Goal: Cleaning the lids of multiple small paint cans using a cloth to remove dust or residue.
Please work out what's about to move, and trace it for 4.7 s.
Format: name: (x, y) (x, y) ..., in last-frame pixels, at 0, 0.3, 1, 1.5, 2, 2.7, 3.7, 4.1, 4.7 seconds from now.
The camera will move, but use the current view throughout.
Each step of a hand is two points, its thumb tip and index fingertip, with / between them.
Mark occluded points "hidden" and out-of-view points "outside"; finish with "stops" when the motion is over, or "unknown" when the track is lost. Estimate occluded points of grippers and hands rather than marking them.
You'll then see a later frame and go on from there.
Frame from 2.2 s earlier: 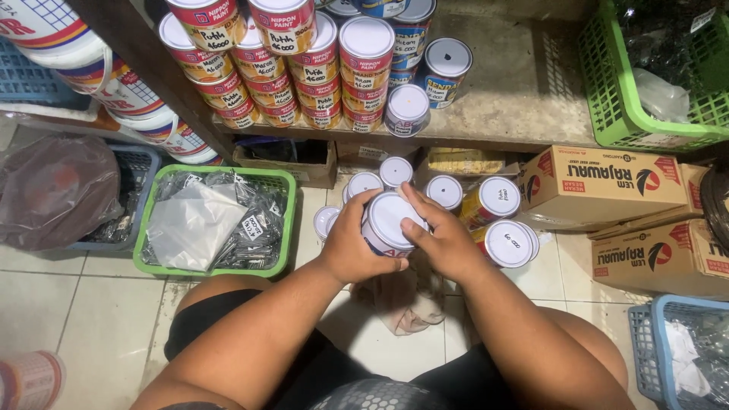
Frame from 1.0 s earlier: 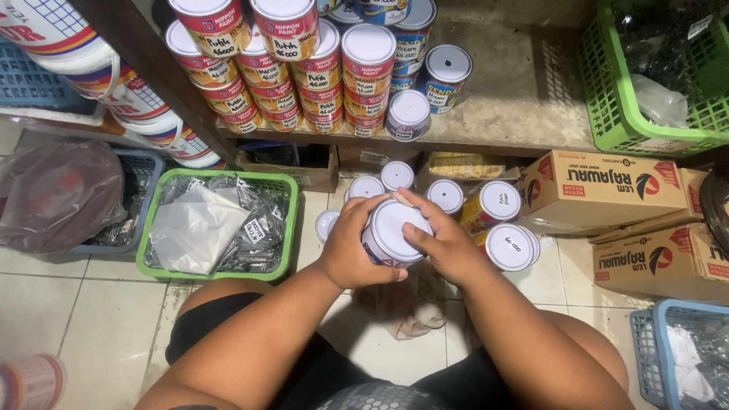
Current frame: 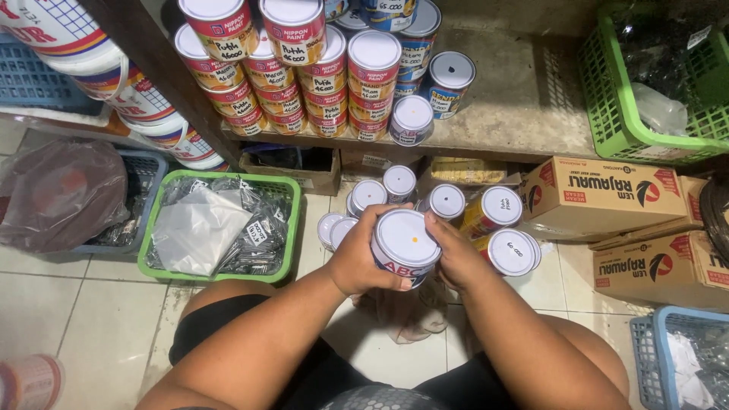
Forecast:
small ABC paint can with yellow-dotted white lid: (406, 244) (398, 232) (428, 215) (427, 217) (429, 216) (432, 214) (421, 220) (423, 220) (431, 215)
left hand: (412, 288)/(399, 213) (408, 272)/(383, 201) (405, 243)/(393, 197) (389, 219)/(387, 208) (393, 222)/(390, 210) (397, 224)/(389, 207) (380, 216)/(382, 205) (382, 219)/(385, 208) (389, 226)/(393, 217)
right hand: (425, 216)/(408, 209) (430, 209)/(413, 199) (451, 202)/(450, 188) (450, 200)/(447, 187) (450, 198)/(449, 185) (456, 199)/(454, 187) (447, 206)/(448, 190) (446, 203)/(446, 188) (458, 202)/(457, 187)

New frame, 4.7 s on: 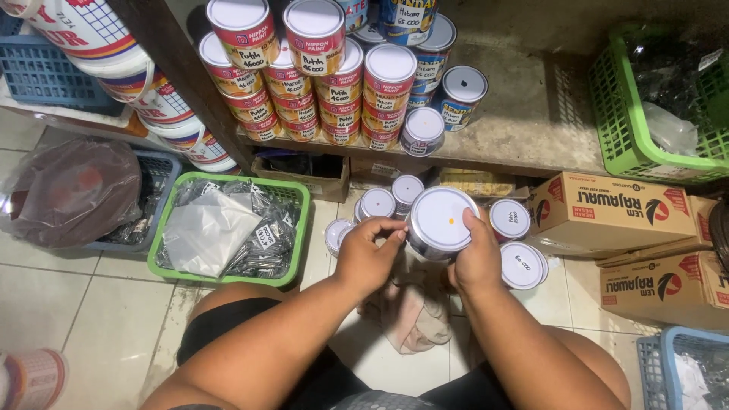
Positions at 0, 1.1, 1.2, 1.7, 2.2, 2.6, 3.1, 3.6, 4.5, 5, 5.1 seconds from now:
small ABC paint can with yellow-dotted white lid: (441, 224) (433, 231) (437, 228) (442, 225) (445, 223) (442, 225) (442, 226) (435, 226) (423, 239) (397, 244) (393, 238)
left hand: (399, 234)/(404, 225) (390, 225)/(393, 218) (396, 227)/(399, 220) (401, 232)/(405, 225) (404, 241)/(410, 233) (399, 238)/(403, 230) (398, 235)/(405, 227) (396, 231)/(400, 223) (447, 282)/(403, 207) (412, 279)/(398, 211) (407, 270)/(388, 204)
right hand: (468, 212)/(467, 197) (456, 214)/(453, 198) (461, 212)/(459, 198) (468, 210)/(465, 195) (471, 210)/(467, 196) (465, 213)/(463, 197) (463, 211)/(461, 197) (464, 217)/(461, 202) (452, 230)/(444, 214) (443, 221)/(424, 234) (422, 219)/(409, 228)

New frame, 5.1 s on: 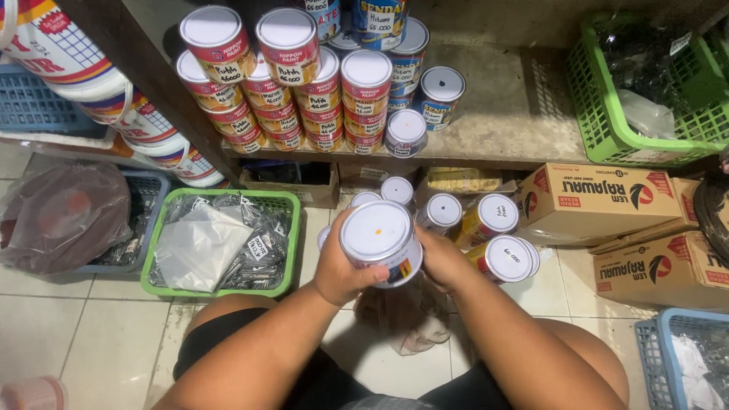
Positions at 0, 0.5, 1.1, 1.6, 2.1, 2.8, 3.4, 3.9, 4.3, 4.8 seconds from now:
stained beige cloth: (409, 317) (394, 307) (400, 308) (401, 306) (402, 307) (403, 306) (399, 306) (400, 313) (404, 319) (412, 322)
left hand: (394, 271)/(373, 207) (395, 260)/(358, 203) (402, 260)/(377, 210) (405, 261)/(385, 211) (401, 263)/(388, 214) (404, 261)/(391, 212) (401, 257)/(388, 213) (401, 258)/(385, 212) (397, 258)/(377, 214) (393, 261)/(378, 217)
right hand: (409, 219)/(397, 230) (396, 245)/(384, 232) (392, 238)/(385, 220) (398, 224)/(394, 216) (401, 226)/(398, 222) (409, 219)/(402, 216) (392, 237)/(387, 230) (387, 246)/(382, 243) (381, 254)/(376, 249) (384, 259)/(381, 255)

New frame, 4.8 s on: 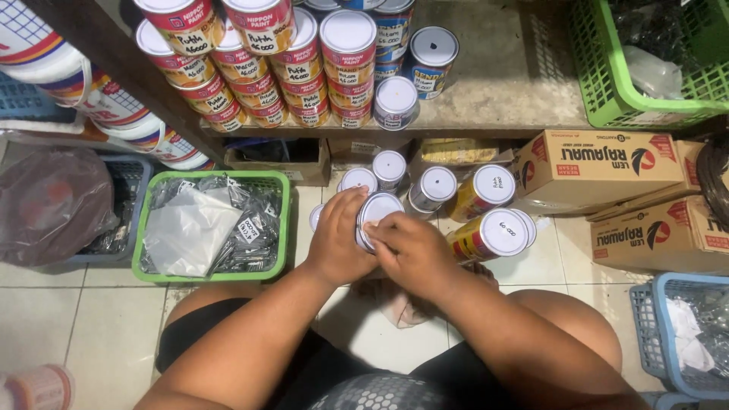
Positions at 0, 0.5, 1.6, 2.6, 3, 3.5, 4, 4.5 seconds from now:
small ABC paint can with yellow-dotted white lid: (377, 219) (377, 223) (386, 239) (386, 227) (384, 223) (382, 233) (368, 242) (359, 236)
stained beige cloth: (404, 304) (406, 302) (401, 288) (409, 285) (415, 265) (409, 273) (402, 285) (399, 293)
left hand: (385, 241)/(366, 197) (390, 244)/(369, 196) (398, 263)/(386, 205) (400, 257)/(378, 214) (392, 254)/(375, 206) (393, 263)/(375, 198) (378, 271)/(362, 206) (367, 263)/(349, 201)
right hand: (374, 241)/(370, 237) (384, 233)/(378, 230) (396, 217)/(406, 217) (408, 242)/(411, 237) (426, 208)/(432, 207) (411, 228)/(413, 215) (389, 233)/(377, 223) (384, 230)/(382, 218)

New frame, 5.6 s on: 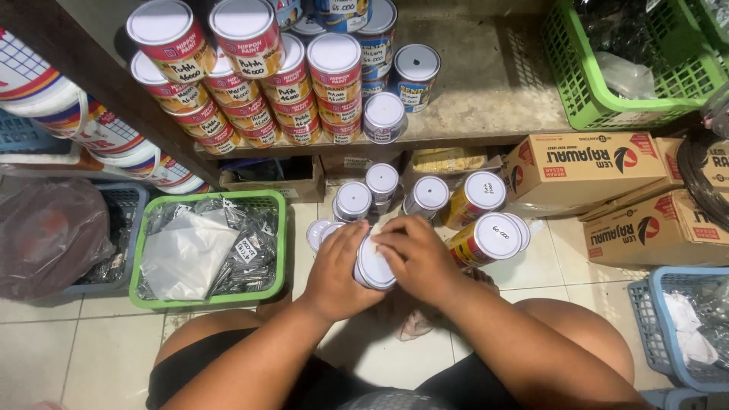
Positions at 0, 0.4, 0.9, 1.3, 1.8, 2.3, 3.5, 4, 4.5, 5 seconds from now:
small ABC paint can with yellow-dotted white lid: (374, 262) (374, 254) (372, 253) (371, 248) (379, 254) (375, 235) (365, 220) (365, 203) (372, 209) (380, 227)
stained beige cloth: (417, 318) (409, 313) (408, 312) (409, 312) (410, 308) (404, 301) (390, 294) (390, 269) (402, 300) (412, 296)
left hand: (381, 281)/(367, 227) (379, 275)/(366, 221) (379, 276)/(361, 217) (378, 270)/(365, 217) (384, 276)/(375, 224) (388, 264)/(358, 203) (344, 217)/(365, 193) (382, 216)/(340, 188) (373, 214)/(365, 196) (365, 226)/(384, 221)
right hand: (383, 246)/(378, 242) (379, 248)/(372, 236) (379, 239)/(374, 237) (376, 247)/(374, 246) (385, 239)/(381, 233) (396, 225)/(394, 220) (408, 233)/(394, 198) (416, 217)/(375, 219) (376, 241)/(392, 212) (417, 220)/(408, 202)

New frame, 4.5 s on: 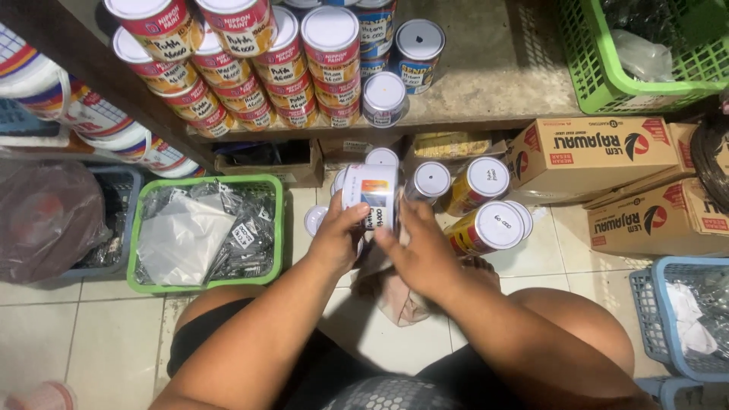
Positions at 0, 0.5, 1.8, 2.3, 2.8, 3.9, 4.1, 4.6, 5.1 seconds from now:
small ABC paint can with yellow-dotted white lid: (370, 196) (379, 214) (371, 214) (383, 216) (383, 224) (382, 228) (377, 220) (368, 219) (362, 216)
stained beige cloth: (400, 290) (410, 286) (395, 293) (397, 303) (401, 304) (407, 302) (409, 294) (393, 308) (400, 291)
left hand: (371, 202)/(364, 183) (363, 213)/(383, 208) (364, 236)/(364, 177) (381, 237)/(371, 189) (389, 248)/(380, 196) (378, 246)/(380, 199) (373, 243)/(368, 192) (369, 221)/(348, 200) (349, 214)/(357, 190)
right hand: (373, 230)/(391, 200) (417, 209)/(408, 189) (395, 228)/(383, 218) (378, 249)/(368, 241) (382, 243)/(378, 236) (390, 232)/(382, 225) (404, 209)/(401, 193) (366, 257)/(388, 192) (399, 213)/(395, 200)

